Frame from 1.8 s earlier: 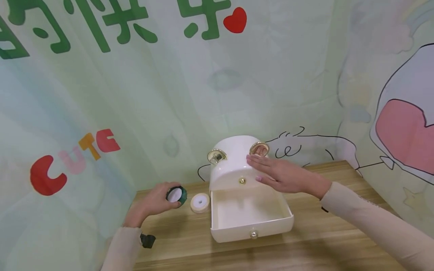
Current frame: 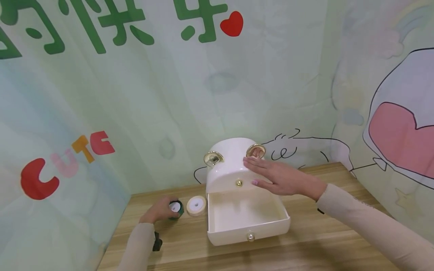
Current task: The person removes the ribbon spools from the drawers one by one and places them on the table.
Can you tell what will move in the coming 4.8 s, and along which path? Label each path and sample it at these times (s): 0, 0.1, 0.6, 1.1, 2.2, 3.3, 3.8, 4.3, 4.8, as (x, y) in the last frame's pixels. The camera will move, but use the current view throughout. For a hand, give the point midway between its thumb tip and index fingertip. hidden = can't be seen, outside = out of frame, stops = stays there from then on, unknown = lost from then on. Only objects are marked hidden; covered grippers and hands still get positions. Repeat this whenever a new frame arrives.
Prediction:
white rectangular drawer with gold knob: (248, 218) (248, 218) (248, 218) (248, 218) (248, 218) (247, 217) (248, 216) (246, 212) (244, 205)
left hand: (172, 207) (172, 206) (170, 203) (176, 193) (244, 244) (243, 234) (242, 230) (240, 222) (236, 208)

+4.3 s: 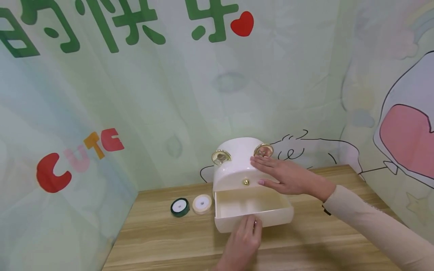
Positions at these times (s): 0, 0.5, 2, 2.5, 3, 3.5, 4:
white rectangular drawer with gold knob: (253, 212) (250, 204) (247, 196) stops
left hand: (246, 221) (242, 208) (243, 199) (245, 212) (248, 209) stops

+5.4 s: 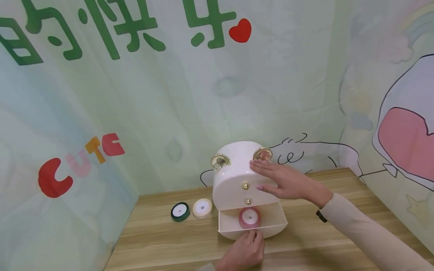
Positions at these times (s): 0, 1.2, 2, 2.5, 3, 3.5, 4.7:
white round-bottomed drawer with gold knob: (252, 223) (256, 233) stops
pink ribbon spool: (250, 218) (250, 218) (250, 218) (250, 218) (250, 218) (256, 232) (256, 236)
left hand: (249, 237) (258, 261) (259, 265) (256, 250) (253, 235) (252, 231) (250, 235)

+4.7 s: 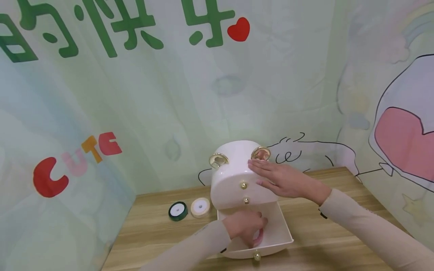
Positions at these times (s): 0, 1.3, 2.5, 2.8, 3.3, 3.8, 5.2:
pink ribbon spool: (255, 235) (253, 236) (238, 235) (227, 237) (208, 229) (191, 220) (160, 206)
left hand: (248, 234) (245, 236) (234, 235) (225, 236) (207, 230) (189, 219) (159, 206)

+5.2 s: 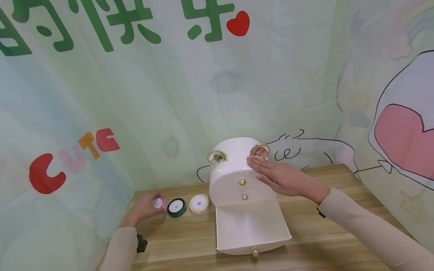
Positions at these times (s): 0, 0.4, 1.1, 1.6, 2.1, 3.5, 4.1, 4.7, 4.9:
pink ribbon spool: (158, 203) (156, 207) (156, 210) (156, 210) hidden (153, 212) stops
left hand: (158, 203) (155, 206) (153, 206) (154, 205) (159, 196) (232, 234) (248, 261) (252, 263) (251, 261)

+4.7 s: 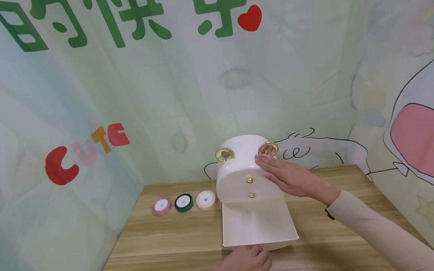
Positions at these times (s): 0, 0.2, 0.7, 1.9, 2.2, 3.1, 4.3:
white round-bottomed drawer with gold knob: (259, 227) (259, 227) (259, 227) (257, 222) (256, 220) (253, 212) (252, 207)
left hand: (257, 261) (257, 259) (259, 262) (256, 243) (252, 238) (247, 218) (246, 208)

